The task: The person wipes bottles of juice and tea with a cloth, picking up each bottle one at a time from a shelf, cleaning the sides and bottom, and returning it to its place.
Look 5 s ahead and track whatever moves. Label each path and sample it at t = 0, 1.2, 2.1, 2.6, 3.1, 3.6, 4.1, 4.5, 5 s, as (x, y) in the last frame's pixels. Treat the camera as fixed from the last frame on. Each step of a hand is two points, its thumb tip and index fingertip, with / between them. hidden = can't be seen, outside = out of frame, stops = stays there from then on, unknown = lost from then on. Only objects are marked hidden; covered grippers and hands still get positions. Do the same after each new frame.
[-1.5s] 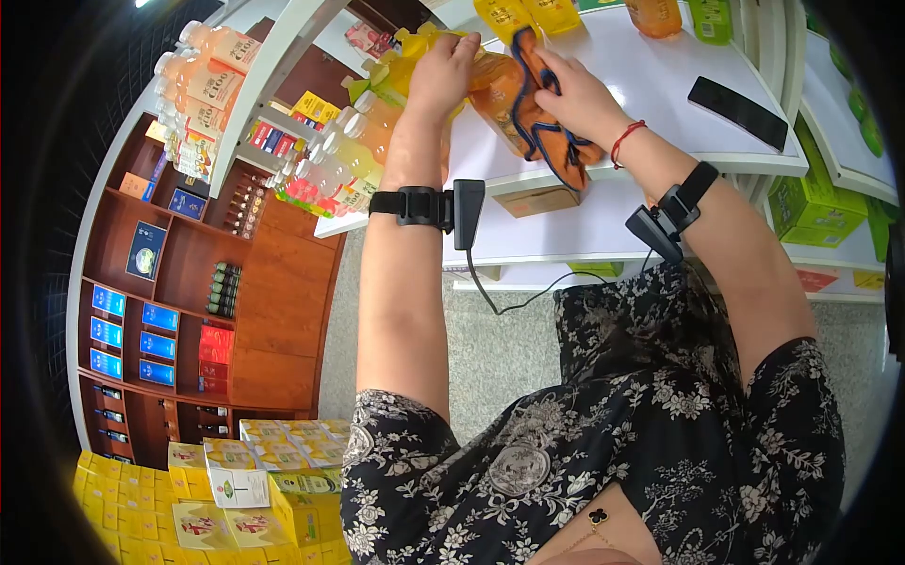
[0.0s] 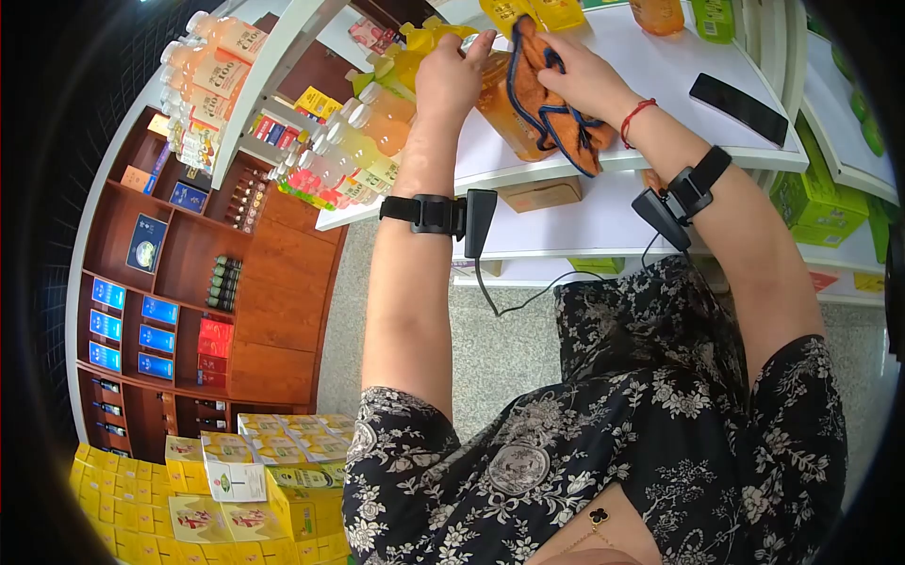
orange cloth with blue trim: (554, 102) (563, 129) (521, 101) (571, 141) (593, 142) (593, 141) (590, 142) (593, 151) (593, 142)
large amber tea bottle: (502, 105) (504, 105) (487, 115) (505, 105) (498, 107) (565, 27) (604, 15) (657, 11) (663, 12)
left hand: (494, 38)/(463, 58) (482, 42)/(447, 49) (473, 44)/(444, 52) (471, 43)/(439, 52) (463, 53)/(436, 63) outside outside outside outside
right hand: (544, 70)/(537, 35) (560, 103)/(554, 74) (523, 73)/(513, 33) (579, 121)/(562, 92) (609, 120)/(599, 83) (607, 130)/(596, 93) (608, 137)/(594, 100) stops

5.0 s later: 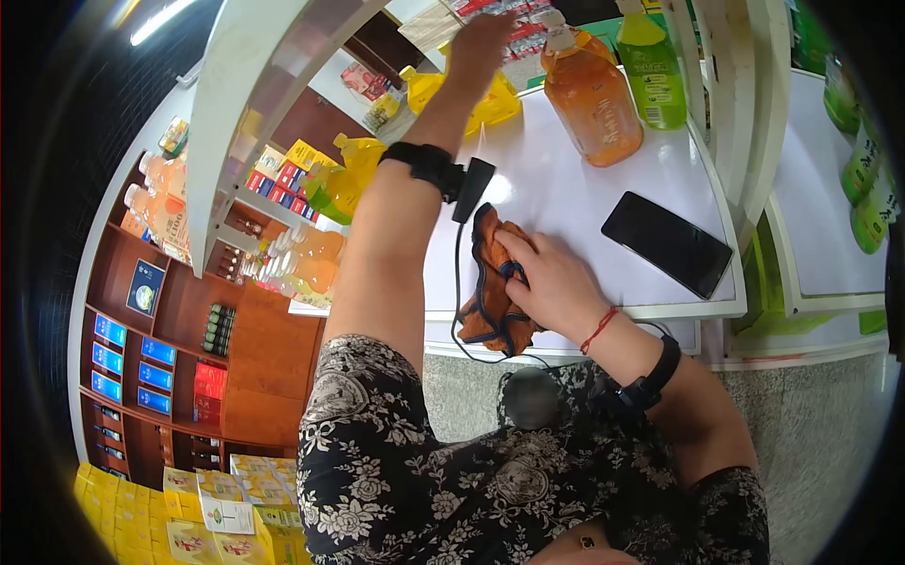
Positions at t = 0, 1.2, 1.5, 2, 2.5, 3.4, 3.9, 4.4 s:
orange cloth with blue trim: (496, 285) (504, 289) (506, 281) (523, 263) (462, 243) (423, 223) (486, 262) (433, 248)
large yellow juice bottle: (493, 99) (465, 132) (423, 201) (408, 251) (408, 255) (411, 256) (413, 256) (405, 254)
left hand: (506, 39)/(511, 27) (431, 80)/(414, 79) (383, 140)/(366, 133) (372, 199)/(355, 190) (376, 202)/(361, 188) unknown
right hand: (518, 281)/(506, 234) (519, 276)/(510, 232) (522, 259)/(515, 217) (538, 235)/(533, 194) (451, 209)/(441, 167) (398, 188)/(388, 141) (474, 233)/(471, 204) (424, 226)/(413, 177)

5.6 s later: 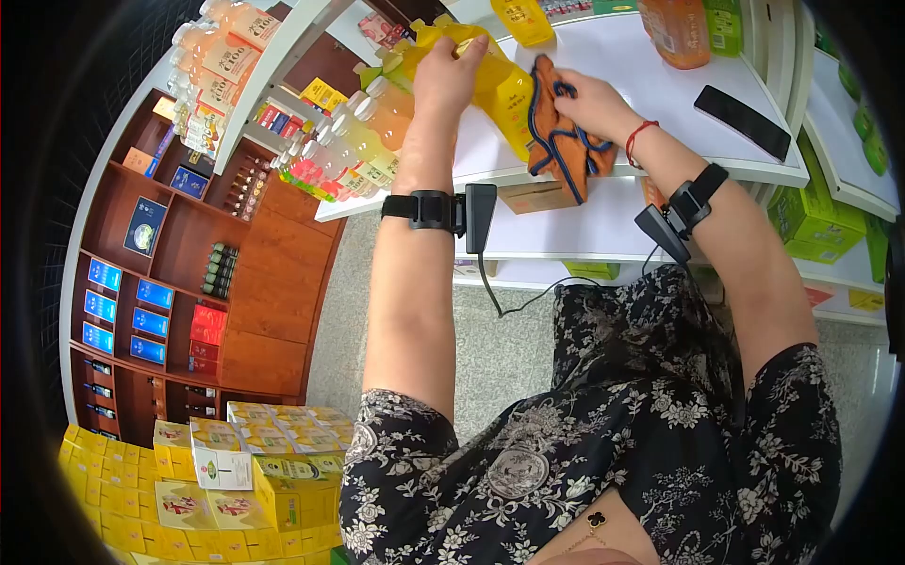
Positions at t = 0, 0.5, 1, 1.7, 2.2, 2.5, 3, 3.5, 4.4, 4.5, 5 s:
orange cloth with blue trim: (563, 134) (546, 120) (545, 107) (561, 125) (559, 127) (568, 133) (543, 118) (532, 95) (531, 105) (541, 113) (601, 140)
left hand: (488, 42)/(466, 55) (485, 42)/(459, 45) (479, 44)/(467, 52) (491, 43)/(462, 58) (491, 45)/(464, 45) (485, 49)/(464, 46) (481, 44)/(450, 55) (483, 42)/(447, 51) (479, 41)/(442, 50) (478, 42)/(442, 52) (465, 43)/(437, 52)
right hand: (556, 106)/(554, 80) (544, 90)/(542, 53) (540, 76)/(532, 40) (553, 93)/(548, 64) (554, 101)/(551, 64) (560, 106)/(559, 74) (545, 96)/(539, 58) (522, 68)/(515, 31) (532, 85)/(521, 44) (548, 105)/(532, 64) (614, 118)/(602, 86)

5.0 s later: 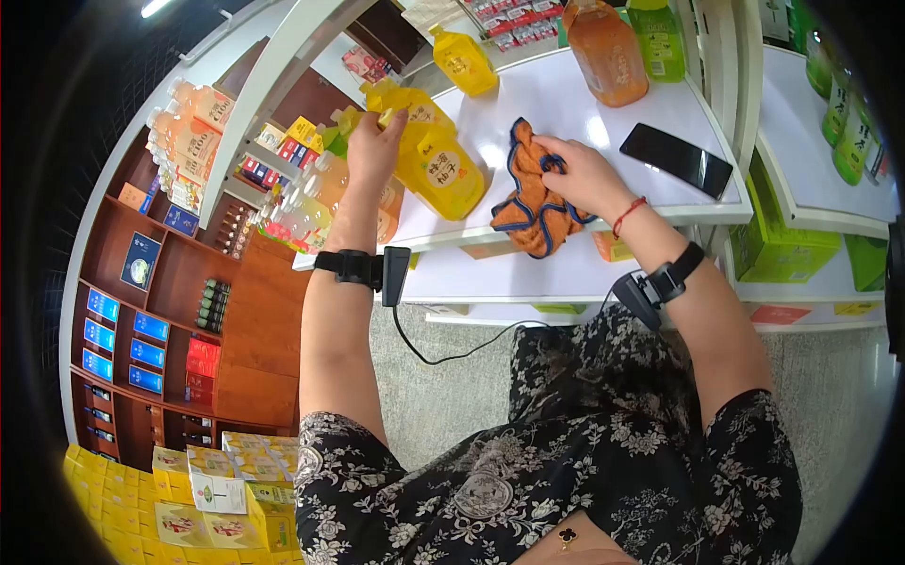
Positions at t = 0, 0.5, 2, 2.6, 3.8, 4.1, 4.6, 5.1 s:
orange cloth with blue trim: (536, 198) (559, 203) (555, 207) (565, 197) (489, 193) (500, 189) (510, 199) (456, 168)
large yellow juice bottle: (438, 167) (519, 79) (542, 59) stops
large yellow juice bottle: (462, 62) (462, 62) (468, 77) (443, 166) (438, 178) (443, 175) (445, 174) (430, 175)
left hand: (404, 112)/(384, 120) (499, 34)/(477, 40) (450, 51)/(432, 53) (410, 114)/(395, 112) (406, 124)/(404, 120) (408, 120)/(405, 117) (416, 117)/(403, 120) (423, 109)/(397, 113)
right hand: (548, 174)/(538, 141) (578, 187)/(569, 149) (580, 194)/(570, 154) (583, 171)/(574, 139) (487, 169)/(484, 136) (489, 156)/(488, 126) (507, 179)/(505, 150) (451, 143)/(445, 101)

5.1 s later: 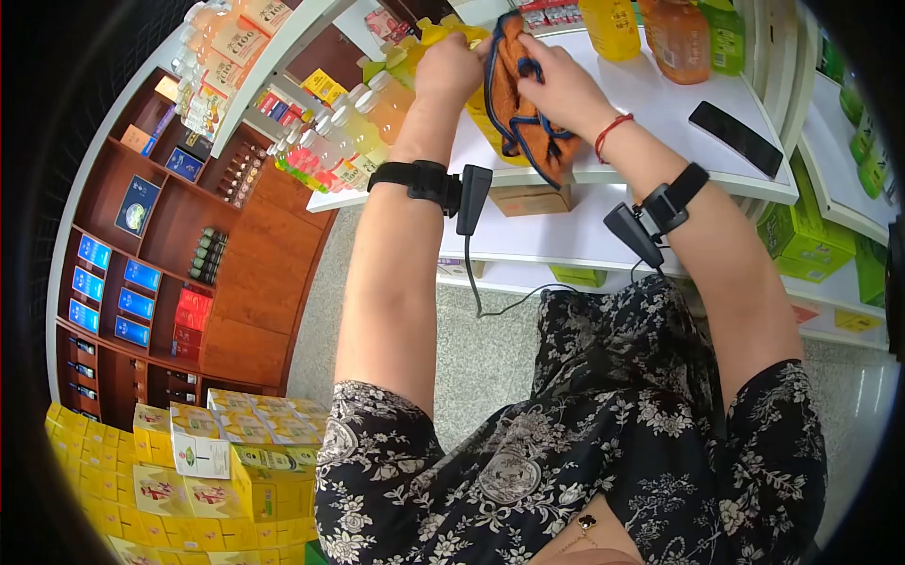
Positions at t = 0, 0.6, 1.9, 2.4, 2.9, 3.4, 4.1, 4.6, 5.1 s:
orange cloth with blue trim: (523, 105) (538, 101) (569, 152) (533, 105) (567, 136) (549, 121) (534, 107) (551, 126) (618, 147)
large yellow juice bottle: (486, 113) (493, 106) (512, 109) (491, 112) (510, 106) (500, 103) (493, 106) (503, 105) (511, 97)
right hand: (523, 78)/(521, 37) (534, 75)/(534, 36) (565, 129)/(565, 97) (534, 85)/(531, 40) (564, 107)/(566, 76) (549, 99)/(555, 58) (538, 95)/(534, 50) (552, 108)/(558, 69) (630, 126)/(626, 93)

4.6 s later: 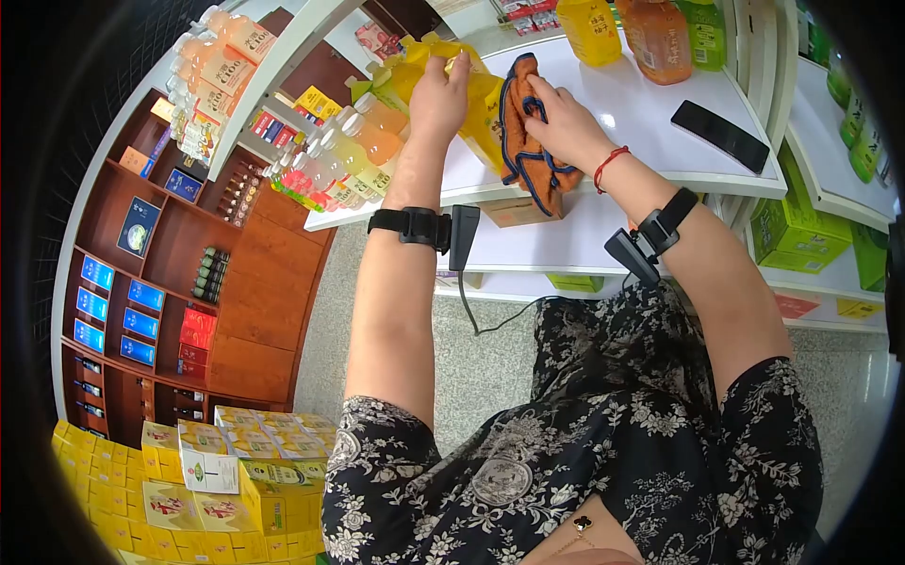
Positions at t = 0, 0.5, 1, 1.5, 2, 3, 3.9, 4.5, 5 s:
orange cloth with blue trim: (533, 138) (602, 155) (602, 164) (600, 162) (609, 164) (624, 159) (650, 153) (641, 152) (643, 148)
large yellow juice bottle: (485, 120) (493, 111) (519, 48) (534, 47) (535, 34) stops
left hand: (467, 59)/(446, 66) (465, 47)/(439, 53) (501, 3)/(480, 9) (525, 2)/(501, 5) (521, 96)/(508, 90) (477, 151)/(476, 164) (482, 158)/(481, 165) (478, 157)/(477, 167) (370, 148)/(353, 153)
right hand: (532, 120)/(538, 80) (613, 132)/(608, 99) (618, 157)/(614, 117) (619, 159)/(611, 117) (625, 146)/(617, 114) (636, 133)/(630, 107) (661, 124)/(654, 106) (656, 128)/(648, 105) (656, 124)/(650, 99)

